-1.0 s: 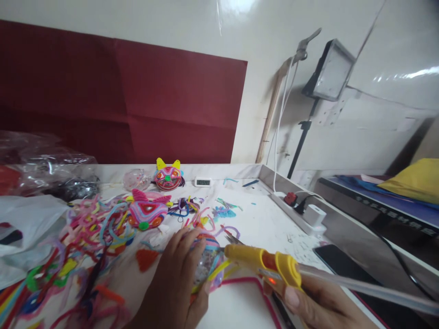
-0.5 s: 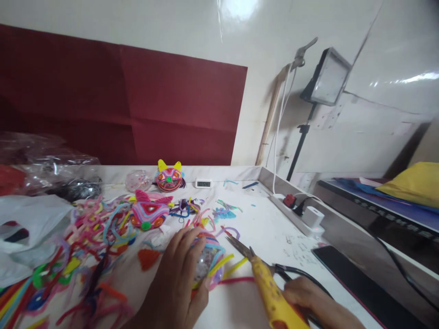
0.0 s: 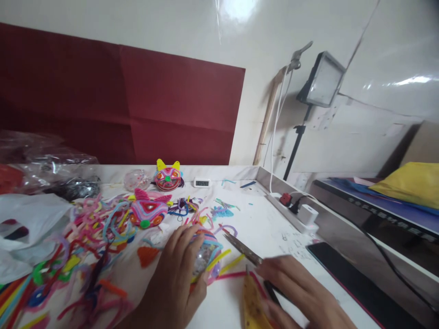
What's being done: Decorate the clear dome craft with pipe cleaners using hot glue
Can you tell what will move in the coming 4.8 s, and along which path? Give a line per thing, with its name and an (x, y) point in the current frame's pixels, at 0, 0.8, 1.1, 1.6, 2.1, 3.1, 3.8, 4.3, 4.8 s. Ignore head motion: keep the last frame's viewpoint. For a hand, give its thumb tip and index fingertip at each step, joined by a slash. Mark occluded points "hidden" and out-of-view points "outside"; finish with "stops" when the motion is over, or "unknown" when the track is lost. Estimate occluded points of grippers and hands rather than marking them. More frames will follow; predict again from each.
clear dome craft with pipe cleaner stripes: (204, 255) (204, 255) (203, 254) (203, 251) (204, 251) (202, 253) (191, 256) (193, 260) (192, 261)
left hand: (197, 266)/(206, 239) (197, 266)/(206, 241) (196, 264)/(210, 250) (195, 263)/(212, 250) (197, 264)/(212, 251) (195, 261)/(208, 249) (189, 259)/(190, 227) (195, 248)/(204, 234) (191, 246)/(199, 235)

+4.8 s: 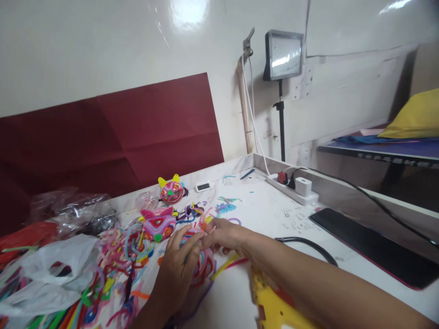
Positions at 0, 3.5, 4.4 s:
yellow hot glue gun: (269, 304) hidden (225, 264)
clear dome craft with pipe cleaner stripes: (199, 259) (186, 264) (187, 260)
left hand: (194, 246)/(202, 235) (180, 251)/(193, 239) (178, 250)/(191, 239)

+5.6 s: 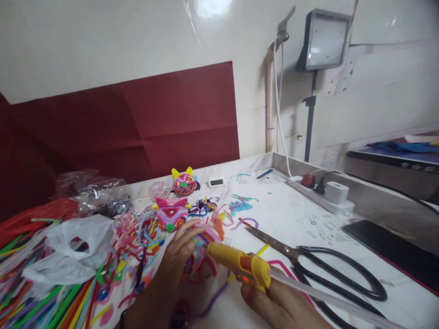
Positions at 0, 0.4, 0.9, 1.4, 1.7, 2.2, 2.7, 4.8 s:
yellow hot glue gun: (243, 264) (246, 262) (242, 263) (241, 263) (243, 263) (249, 259) (254, 254) (248, 253)
right hand: (240, 283)/(228, 272) (242, 281)/(226, 261) (238, 282)/(224, 259) (238, 282)/(224, 261) (239, 284)/(225, 253) (242, 278)/(228, 269) (251, 276)/(242, 288) (243, 272)/(242, 293)

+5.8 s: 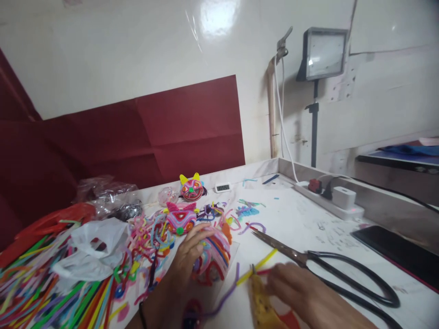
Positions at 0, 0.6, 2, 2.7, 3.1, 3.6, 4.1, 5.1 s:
clear dome craft with pipe cleaner stripes: (211, 253) (211, 259) (212, 263) (214, 259) (214, 258) (216, 254) stops
left hand: (201, 245)/(214, 235) (205, 247)/(216, 237) (211, 247)/(221, 237) (208, 242)/(218, 237) stops
right hand: (269, 300)/(255, 291) (218, 244)/(221, 248) (219, 246)/(219, 247) (218, 242)/(218, 242) (214, 239)/(217, 240) (229, 220)/(227, 229) (222, 272)/(232, 258) (225, 266)/(231, 263)

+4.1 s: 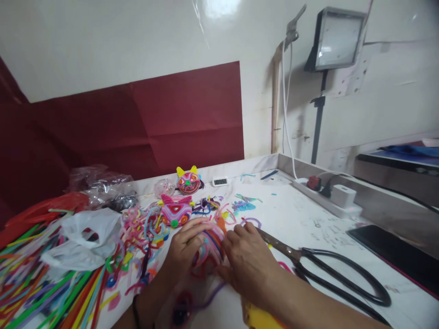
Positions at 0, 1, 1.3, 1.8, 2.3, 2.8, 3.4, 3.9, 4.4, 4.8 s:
right hand: (214, 267)/(225, 252) (218, 260)/(224, 257) (220, 259)/(226, 257) (224, 257)/(230, 258) (223, 260)/(229, 256) (224, 263)/(228, 259) stops

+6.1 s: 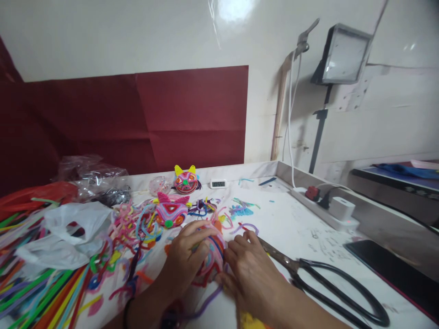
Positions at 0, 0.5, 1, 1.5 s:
right hand: (217, 274)/(224, 266) (217, 273)/(225, 265) (219, 273)/(227, 263) (221, 258)/(215, 261)

